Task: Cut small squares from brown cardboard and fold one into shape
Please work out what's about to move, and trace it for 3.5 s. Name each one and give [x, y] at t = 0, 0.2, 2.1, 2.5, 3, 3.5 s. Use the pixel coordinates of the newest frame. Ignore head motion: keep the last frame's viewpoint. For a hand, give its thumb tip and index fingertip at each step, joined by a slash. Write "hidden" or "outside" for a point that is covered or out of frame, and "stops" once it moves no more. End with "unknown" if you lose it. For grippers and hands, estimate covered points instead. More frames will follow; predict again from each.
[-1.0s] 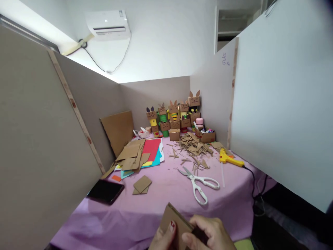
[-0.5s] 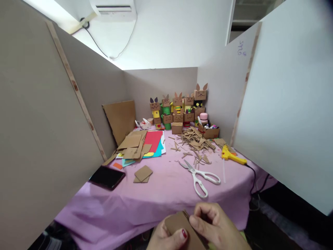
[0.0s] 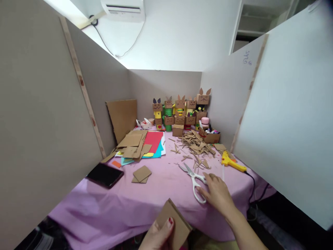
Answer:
stack of brown cardboard squares: [174, 223] [167, 225] [152, 211] [165, 168] [166, 166] [166, 165]
white-handled scissors: [194, 178] [194, 179] [193, 184] [190, 151] stops
left hand: [174, 218]/[176, 211] [167, 221]/[172, 206] [154, 206]/[153, 194] [170, 165]/[166, 162] unknown
right hand: [199, 185]/[202, 175] [200, 186]/[202, 179] [194, 196]/[192, 185] [189, 154]/[190, 152] [208, 127]/[211, 125] [208, 126]/[207, 129]

